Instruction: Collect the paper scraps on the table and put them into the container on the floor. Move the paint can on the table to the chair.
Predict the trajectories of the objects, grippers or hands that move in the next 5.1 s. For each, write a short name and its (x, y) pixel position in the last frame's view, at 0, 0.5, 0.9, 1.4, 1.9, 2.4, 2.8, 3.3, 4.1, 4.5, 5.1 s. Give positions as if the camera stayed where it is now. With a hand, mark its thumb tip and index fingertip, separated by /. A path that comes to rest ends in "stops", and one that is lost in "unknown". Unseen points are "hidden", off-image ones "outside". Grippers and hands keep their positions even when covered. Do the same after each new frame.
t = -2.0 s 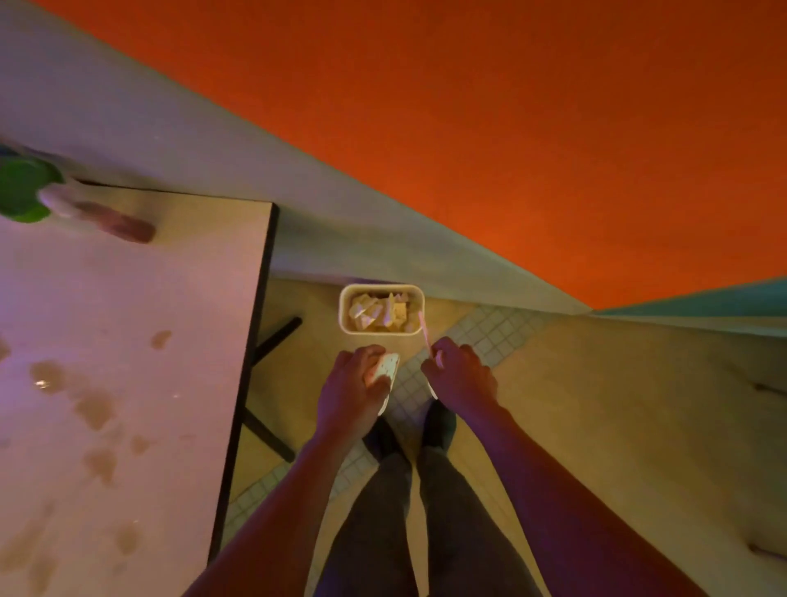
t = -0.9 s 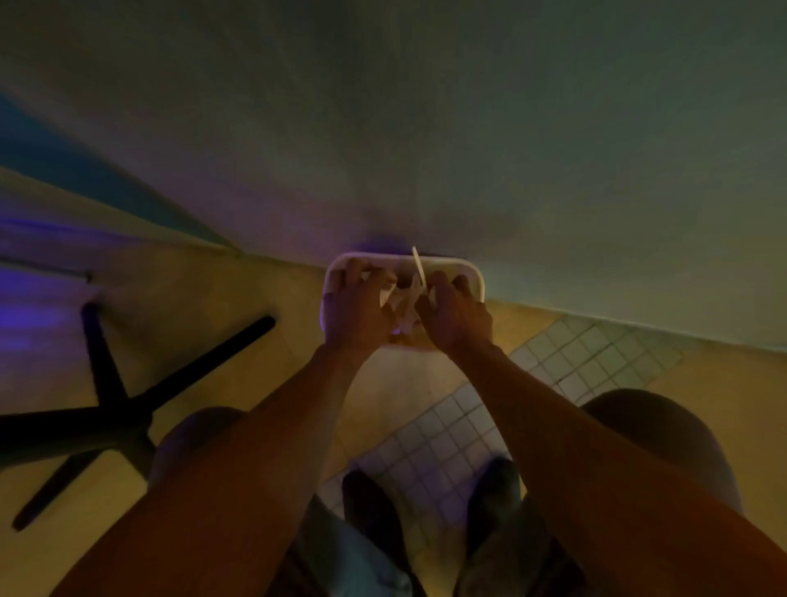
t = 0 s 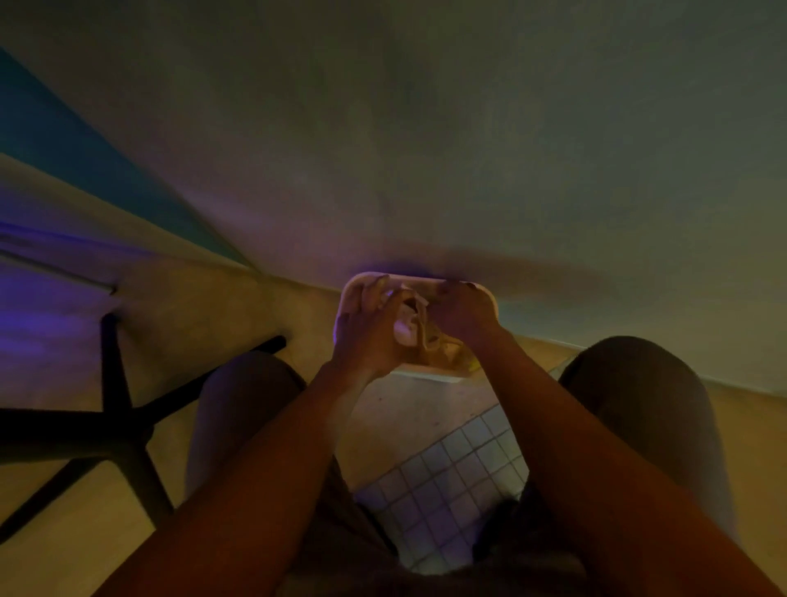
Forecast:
left hand: (422, 352)/(408, 292) (414, 359)/(395, 284) (276, 179)/(258, 26) unknown
right hand: (428, 301)/(437, 298) (462, 297)/(462, 279) (509, 89)/(472, 90) unknown

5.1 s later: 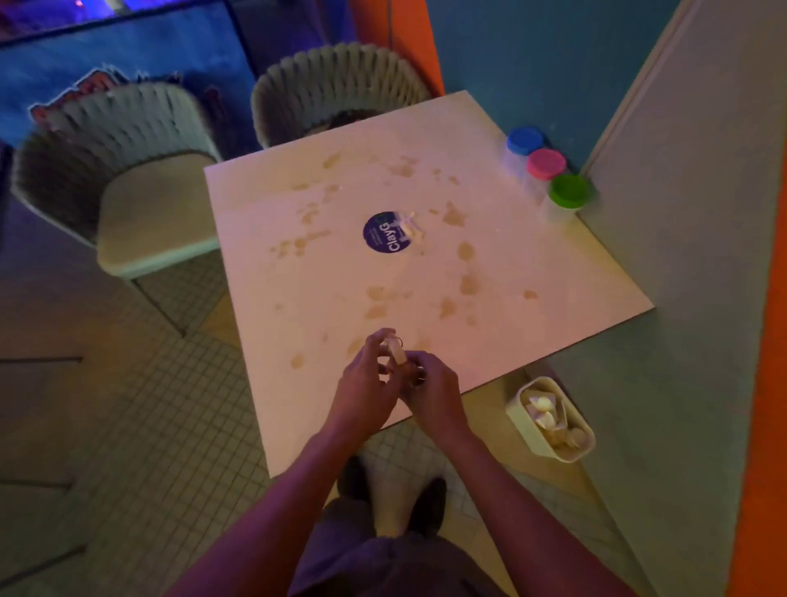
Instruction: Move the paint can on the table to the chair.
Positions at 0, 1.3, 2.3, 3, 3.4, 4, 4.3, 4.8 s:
small brown bottle with white cap: (400, 357) (107, 304) (122, 159) (154, 151) (176, 148) (182, 154) stops
left hand: (405, 365)/(394, 331) (103, 306)/(90, 292) (114, 148)/(110, 146) (148, 145)/(148, 142) (172, 142)/(168, 138) (181, 149)/(173, 140) (176, 154)/(163, 138) (161, 153)/(151, 142)
right hand: (392, 382)/(397, 361) (104, 330)/(111, 312) (122, 175)/(131, 167) (150, 161)/(154, 160) (175, 157)/(176, 155) (184, 158)/(187, 153) (186, 161)/(194, 150) (175, 160)/(189, 149)

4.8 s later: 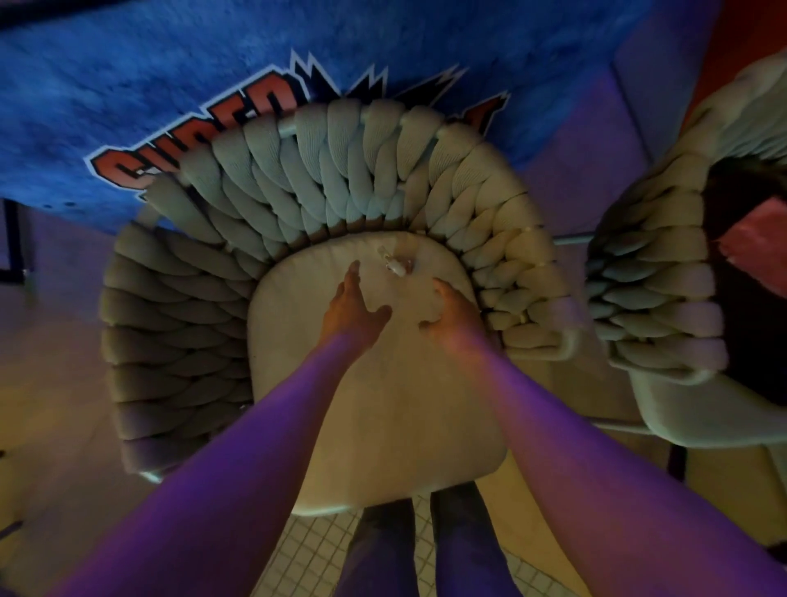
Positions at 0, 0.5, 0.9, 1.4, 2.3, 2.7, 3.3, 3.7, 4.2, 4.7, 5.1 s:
left hand: (390, 306)/(354, 259) (439, 406)/(410, 337) (578, 542)/(581, 449) outside outside unknown
right hand: (418, 323)/(433, 277) (493, 438)/(528, 382) outside/(747, 561) outside outside unknown

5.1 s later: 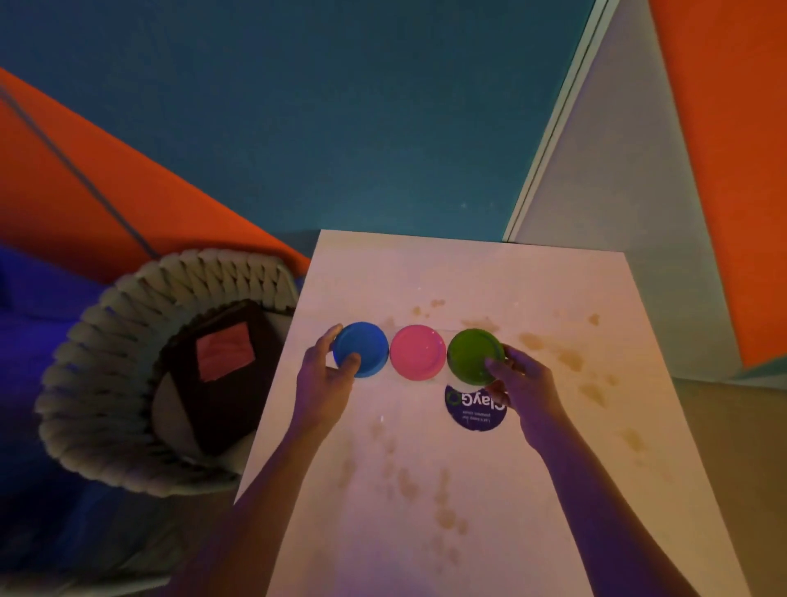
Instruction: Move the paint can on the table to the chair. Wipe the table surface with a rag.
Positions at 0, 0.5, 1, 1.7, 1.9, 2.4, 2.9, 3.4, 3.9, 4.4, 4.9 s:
set of three paint pots with blue, pink and green lids: (417, 352) (349, 453) outside outside outside outside outside stops
left hand: (355, 354)/(339, 328) (277, 496)/(245, 453) outside outside outside outside outside outside outside (121, 558)/(105, 524) (165, 410)/(152, 388)
right hand: (486, 362)/(492, 348) (432, 435)/(435, 410) (251, 571)/(246, 540) outside outside outside outside outside outside (149, 476)/(162, 453) (191, 373)/(200, 361)

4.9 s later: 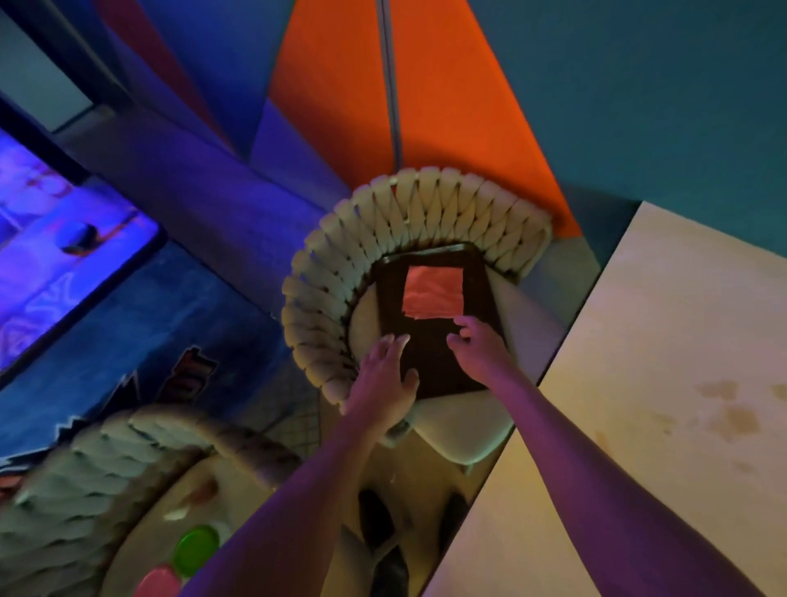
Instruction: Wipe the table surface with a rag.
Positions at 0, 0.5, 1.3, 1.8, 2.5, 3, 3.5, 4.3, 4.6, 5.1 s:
pink rag: (433, 292) (433, 292) (435, 291) (439, 300) (456, 326) (518, 476) outside outside (549, 559) (643, 494)
left hand: (415, 369)/(403, 333) (418, 312)/(410, 288) (421, 287)/(405, 278) (419, 292)/(416, 293) (425, 311)/(421, 308) (484, 441)/(479, 415) outside/(503, 560) outside/(577, 583) (595, 594)/(584, 530) (697, 517)/(670, 459)
right hand: (450, 337)/(454, 321) (457, 305)/(462, 296) (453, 292)/(459, 289) (458, 297)/(461, 298) (491, 299)/(482, 313) (567, 465)/(563, 458) outside outside outside outside

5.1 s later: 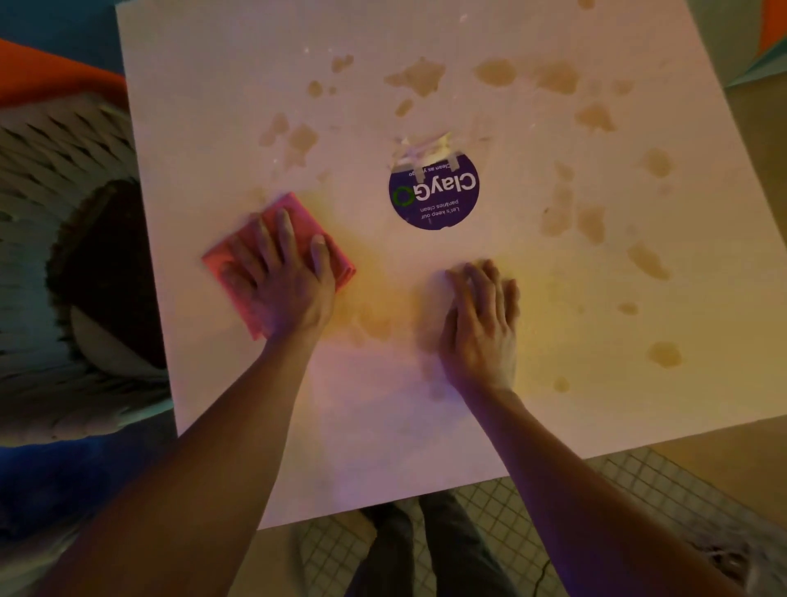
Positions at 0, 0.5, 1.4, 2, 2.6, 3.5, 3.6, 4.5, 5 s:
pink rag: (279, 265) (375, 297) (342, 317) (334, 457) (327, 370) (232, 357) (274, 340) (236, 330) (181, 182)
left hand: (315, 245)/(278, 220) (418, 299)/(400, 258) (375, 310)/(360, 273) (363, 466)/(364, 424) (357, 366)/(342, 327) (257, 343)/(231, 313) (302, 332)/(278, 298) (256, 313)/(228, 289) (199, 163)/(170, 144)
right hand: (462, 310)/(458, 272) (465, 311)/(462, 276) (495, 360)/(487, 316) (496, 364)/(487, 319) (493, 363)/(485, 316) (492, 364)/(486, 317) (493, 363)/(486, 317) (406, 223)/(404, 192) (366, 120)/(371, 91)

